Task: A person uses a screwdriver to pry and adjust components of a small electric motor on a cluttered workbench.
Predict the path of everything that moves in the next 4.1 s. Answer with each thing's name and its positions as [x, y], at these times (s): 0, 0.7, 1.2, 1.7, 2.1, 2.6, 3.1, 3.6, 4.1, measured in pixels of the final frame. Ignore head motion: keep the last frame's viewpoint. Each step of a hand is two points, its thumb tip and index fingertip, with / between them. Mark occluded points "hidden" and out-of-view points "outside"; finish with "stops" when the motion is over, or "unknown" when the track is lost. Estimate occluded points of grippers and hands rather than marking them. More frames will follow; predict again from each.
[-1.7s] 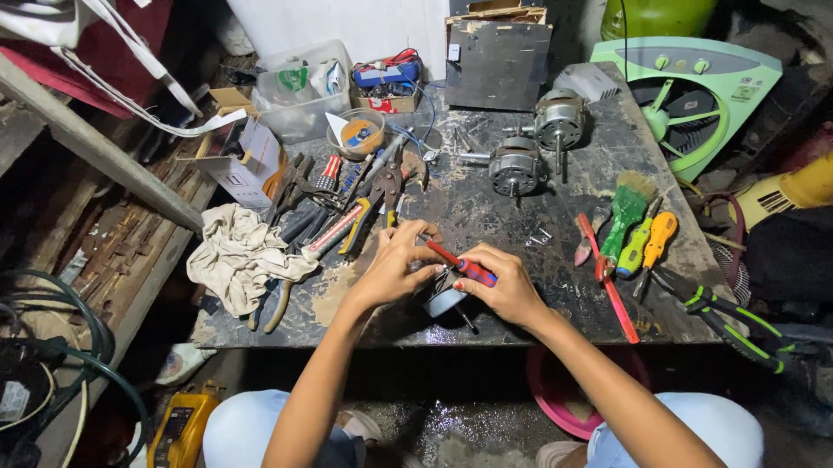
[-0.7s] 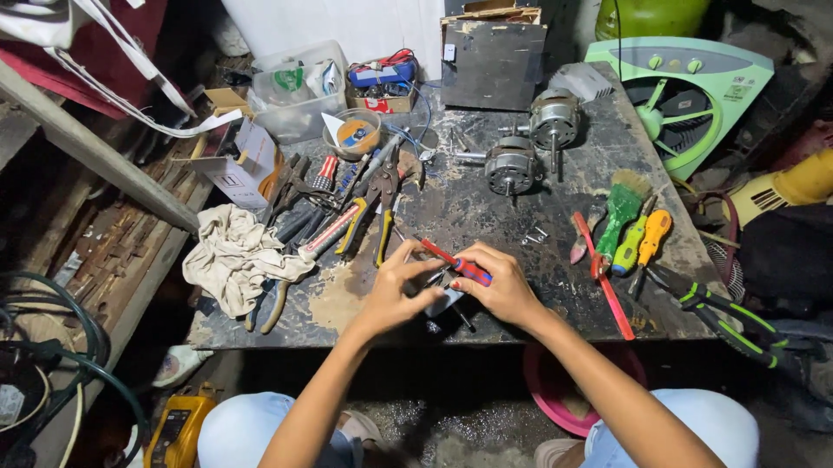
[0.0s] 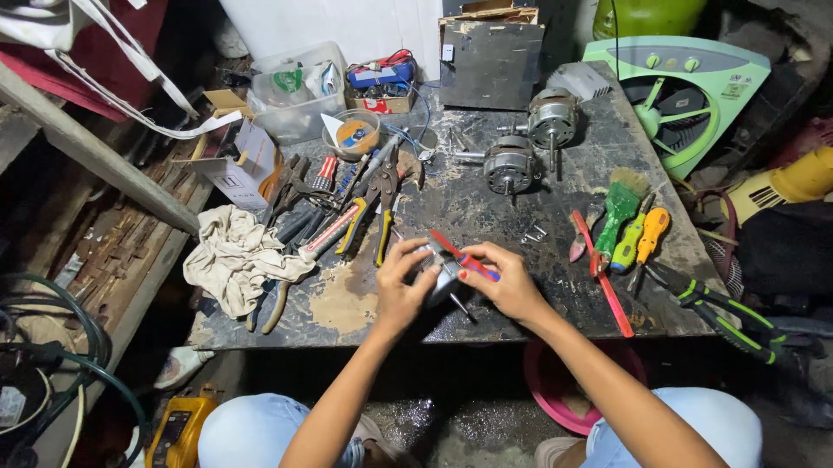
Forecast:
red and blue screwdriver: [462, 259] [457, 247] [499, 276] [488, 275] [478, 271] [481, 269] stops
left hand: [440, 267]/[434, 254] [440, 260]/[435, 245] [427, 249]/[424, 239] stops
right hand: [458, 276]/[458, 254] [454, 261]/[456, 244] [510, 290]/[500, 271] [495, 285]/[487, 273] [496, 280]/[480, 274] [497, 283]/[490, 268] [494, 286]/[501, 265] [498, 278]/[495, 268] [497, 282]/[497, 261]

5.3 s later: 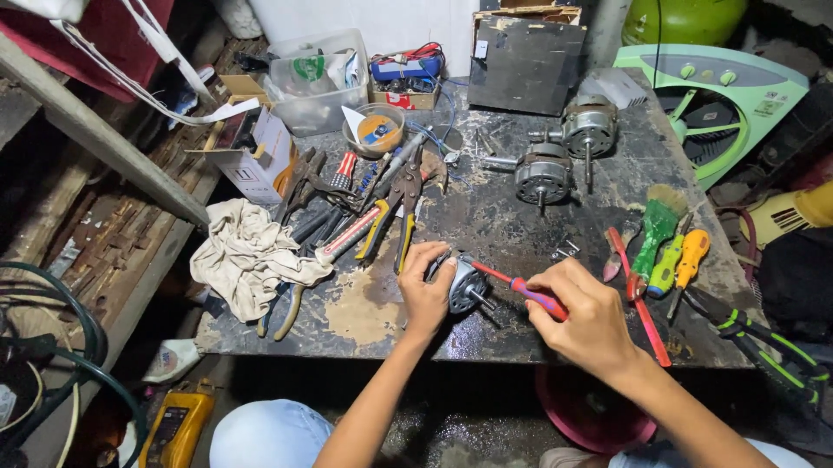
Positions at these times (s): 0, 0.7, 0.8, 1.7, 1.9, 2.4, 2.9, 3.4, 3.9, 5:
small silver electric motor: [465, 285] [462, 285] [462, 284] [464, 284] [464, 285] [464, 285] [466, 264] [476, 217] [474, 218] [467, 226]
red and blue screwdriver: [517, 283] [514, 286] [513, 285] [514, 284] [515, 284] [518, 277] [529, 267] [536, 228] [528, 231] [520, 248]
left hand: [454, 259]/[451, 249] [452, 259]/[448, 248] [452, 261]/[448, 248] [453, 262]/[448, 247] [455, 262]/[448, 248] [454, 260]/[449, 249] [478, 275]/[455, 240] [487, 231]/[472, 190] stops
right hand: [529, 302]/[530, 287] [529, 293]/[527, 281] [524, 309]/[525, 284] [521, 299]/[530, 271] [529, 302]/[528, 281] [532, 292]/[530, 276] [544, 279]/[537, 264] [547, 245]/[547, 229] [533, 245]/[532, 232] [536, 248]/[524, 257]

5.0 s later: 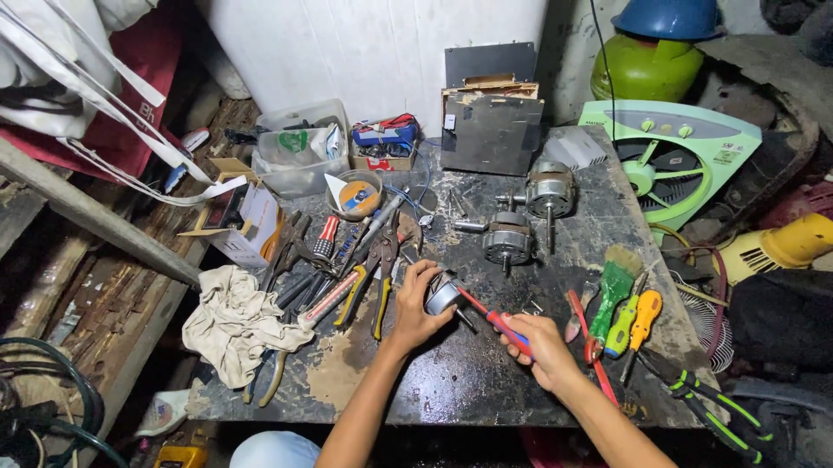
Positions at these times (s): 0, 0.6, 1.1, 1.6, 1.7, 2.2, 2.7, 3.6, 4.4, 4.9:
right hand: [508, 319]/[498, 325] [503, 319]/[494, 317] [493, 319]/[497, 313] [492, 330]/[502, 313] [495, 328]/[503, 313] [495, 328]/[502, 312] [493, 325]/[501, 311] [495, 320]/[497, 318] [500, 309]/[494, 320] [491, 325]/[495, 316]

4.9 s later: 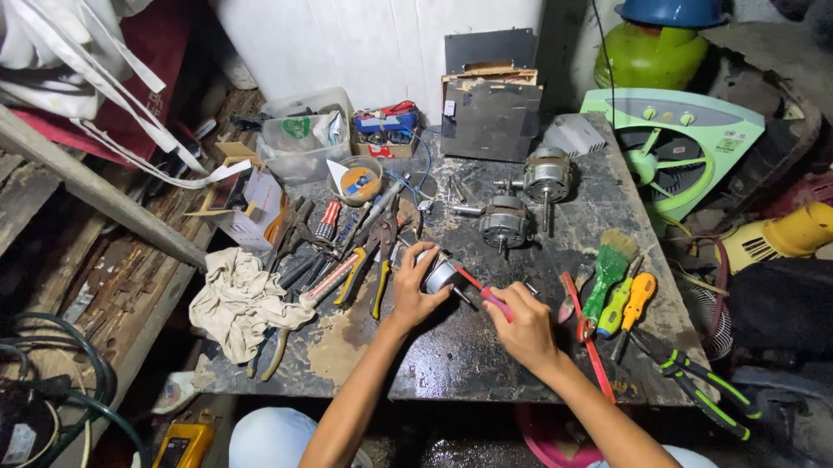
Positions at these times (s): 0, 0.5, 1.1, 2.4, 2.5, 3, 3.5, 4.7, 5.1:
small silver electric motor: [440, 274] [438, 274] [441, 274] [421, 277] [419, 290] [424, 303] [435, 297] [447, 297] [448, 285]
red and blue screwdriver: [487, 294] [485, 295] [488, 297] [528, 281] [528, 279] [539, 278] [495, 274] [458, 293] [451, 271]
left hand: [454, 285]/[441, 249] [452, 283]/[439, 250] [453, 285]/[441, 250] [429, 292]/[398, 256] [431, 311]/[398, 269] [422, 337]/[403, 280] [434, 317]/[409, 276] [461, 312]/[433, 274] [459, 302]/[437, 266]
right hand: [486, 302]/[490, 293] [492, 295]/[492, 296] [495, 292]/[492, 299] [533, 287]/[538, 284] [533, 287]/[540, 286] [542, 289]/[550, 286] [477, 290]/[482, 284] [453, 303]/[455, 297] [452, 281]/[452, 265]

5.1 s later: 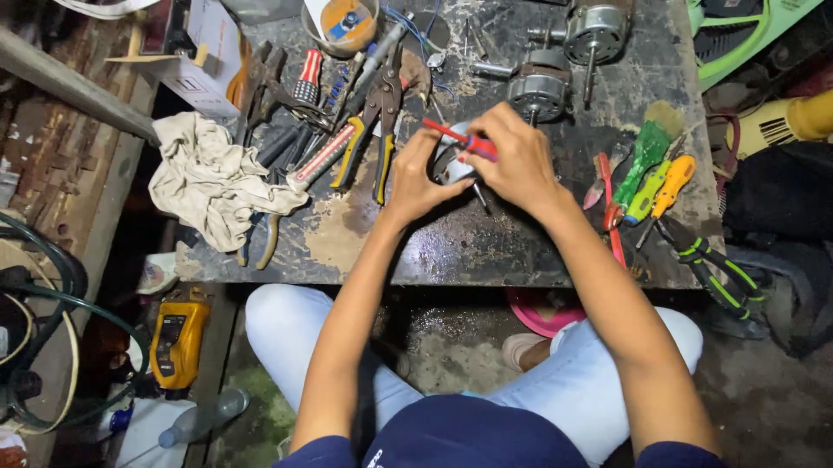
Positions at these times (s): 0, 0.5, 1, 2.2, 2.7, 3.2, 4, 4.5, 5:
small silver electric motor: [457, 159] [456, 156] [454, 156] [456, 158] [472, 167] [464, 155] [464, 155] [448, 157] [446, 156]
red and blue screwdriver: [469, 142] [502, 160] [470, 234] [472, 225] [466, 224] [448, 192] [463, 225] stops
left hand: [473, 180]/[449, 134] [460, 186]/[436, 138] [447, 185]/[425, 144] [452, 190]/[429, 155] [466, 150]/[473, 125] [553, 156]/[546, 142] [416, 134]/[422, 125] [415, 153]/[419, 143] [411, 148]/[415, 142]
right hand: [469, 155]/[472, 133] [503, 184]/[502, 161] [479, 252]/[476, 227] [464, 244]/[483, 223] [465, 237]/[472, 224] [467, 241]/[471, 222] [460, 243]/[463, 224] stops

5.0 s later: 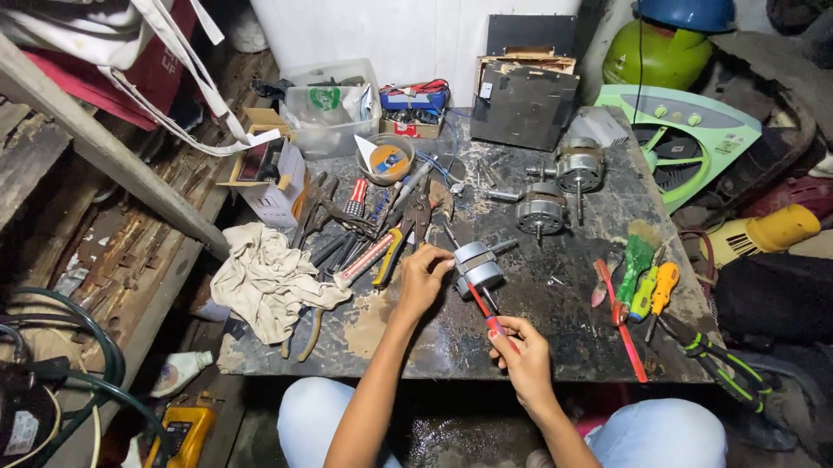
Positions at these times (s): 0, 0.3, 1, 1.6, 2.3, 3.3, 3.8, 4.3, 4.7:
right hand: [493, 337]/[493, 324] [493, 337]/[493, 323] [493, 338]/[492, 324] [492, 338]/[492, 324] [499, 340]/[504, 322] [497, 334]/[508, 317] [499, 334]/[508, 320] [496, 339]/[504, 324] [503, 340]/[511, 321]

